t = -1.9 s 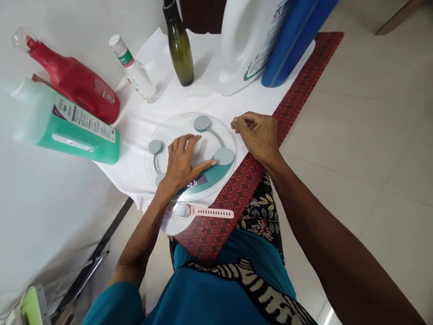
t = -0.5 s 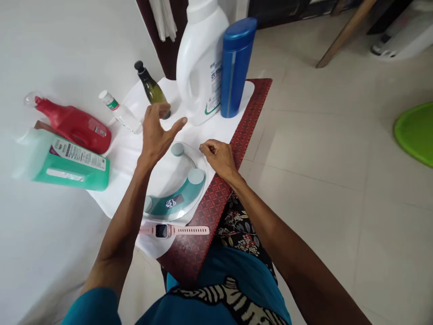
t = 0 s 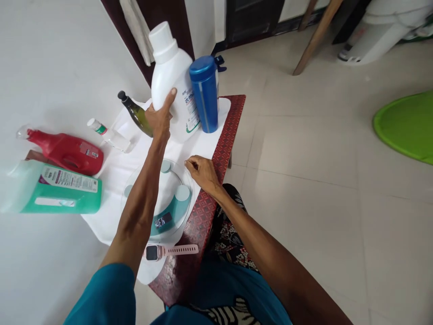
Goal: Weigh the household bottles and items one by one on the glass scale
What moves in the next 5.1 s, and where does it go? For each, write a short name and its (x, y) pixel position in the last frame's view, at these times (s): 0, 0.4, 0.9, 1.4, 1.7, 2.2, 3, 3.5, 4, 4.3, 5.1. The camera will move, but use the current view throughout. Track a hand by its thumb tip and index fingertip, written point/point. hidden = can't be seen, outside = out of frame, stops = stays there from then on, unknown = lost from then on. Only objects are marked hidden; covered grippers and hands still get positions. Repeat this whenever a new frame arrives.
white detergent jug: (175, 88) (132, 93) (104, 183) (105, 184) (106, 182) (107, 181) (46, 180) (70, 175) (69, 168) (68, 162) (68, 162)
left hand: (163, 78)/(163, 107) (123, 104)/(121, 123) (92, 204)/(89, 219) (67, 227)/(89, 228) (28, 238)/(72, 228) (94, 217)/(102, 232) (32, 189)/(42, 207) (53, 181)/(64, 193) unknown

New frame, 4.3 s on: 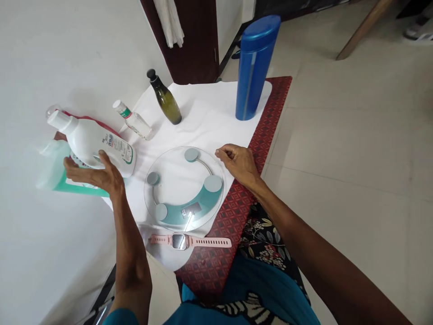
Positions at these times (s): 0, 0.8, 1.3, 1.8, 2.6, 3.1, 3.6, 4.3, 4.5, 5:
dark olive pump bottle: (166, 100) (169, 99) (168, 100) (162, 160) (158, 176) (158, 176) (154, 172) (75, 165) (83, 154) (133, 137)
left hand: (106, 151)/(75, 155) (170, 90)/(156, 94) (170, 83)/(162, 87) (169, 152)/(160, 145) (132, 188)/(136, 166) (145, 186)/(151, 175) (180, 183)/(171, 183) (107, 164)/(104, 161) (111, 154)/(110, 156) (149, 142)/(143, 144)

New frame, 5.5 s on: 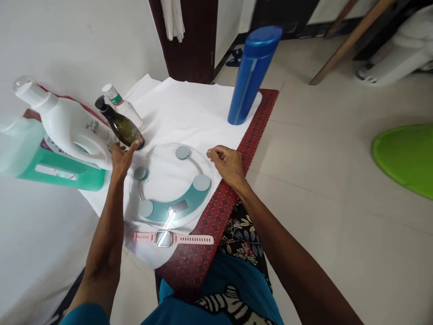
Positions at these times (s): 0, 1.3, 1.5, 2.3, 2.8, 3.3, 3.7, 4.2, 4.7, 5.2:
blue plastic bottle: (252, 75) (247, 86) (246, 87) (203, 129) (151, 160) (138, 169) (128, 173) (136, 112) (143, 106) (139, 111)
left hand: (138, 142)/(126, 142) (136, 160)/(137, 166) (136, 159)/(138, 165) (137, 160)/(138, 164) (136, 159)/(137, 163) (136, 159)/(137, 165) (138, 160)/(140, 164) stops

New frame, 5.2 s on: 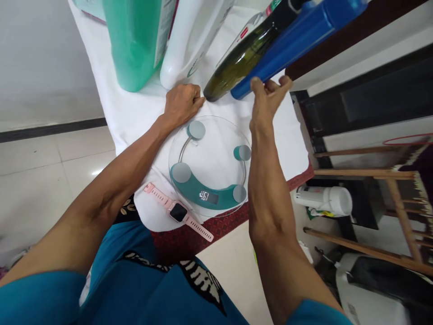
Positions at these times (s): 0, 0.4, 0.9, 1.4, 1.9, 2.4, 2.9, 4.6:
white detergent jug: (193, 36) (193, 36) (193, 36) (193, 36) outside outside outside (349, 155)
left hand: (200, 99)/(197, 106) (197, 100)/(194, 104) (194, 102)/(195, 105) (195, 104)/(195, 104) (194, 107)/(193, 108) (177, 64)/(175, 92) (170, 63)/(172, 90) unknown
right hand: (254, 74)/(267, 71) (257, 148)/(261, 146) (174, 80)/(201, 57) (166, 25)/(202, 20) (177, 7)/(182, 14) outside/(226, 16) unknown

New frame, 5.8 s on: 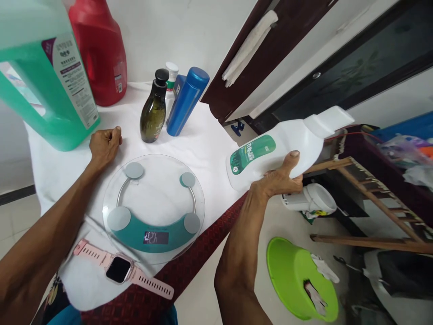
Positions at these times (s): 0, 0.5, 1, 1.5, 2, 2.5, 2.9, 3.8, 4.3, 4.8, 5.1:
dark olive pump bottle: (154, 110) (154, 110) (150, 119) (156, 165) (171, 197) (174, 197) (170, 199) (236, 168) (234, 168) (243, 163) (243, 163)

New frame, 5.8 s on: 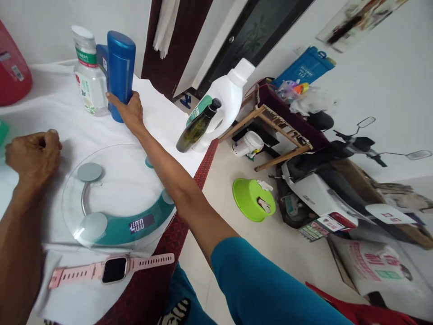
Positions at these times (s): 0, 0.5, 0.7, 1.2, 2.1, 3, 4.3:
blue plastic bottle: (126, 88) (131, 88) (153, 86) (158, 151) (153, 153) (127, 152) (162, 93)

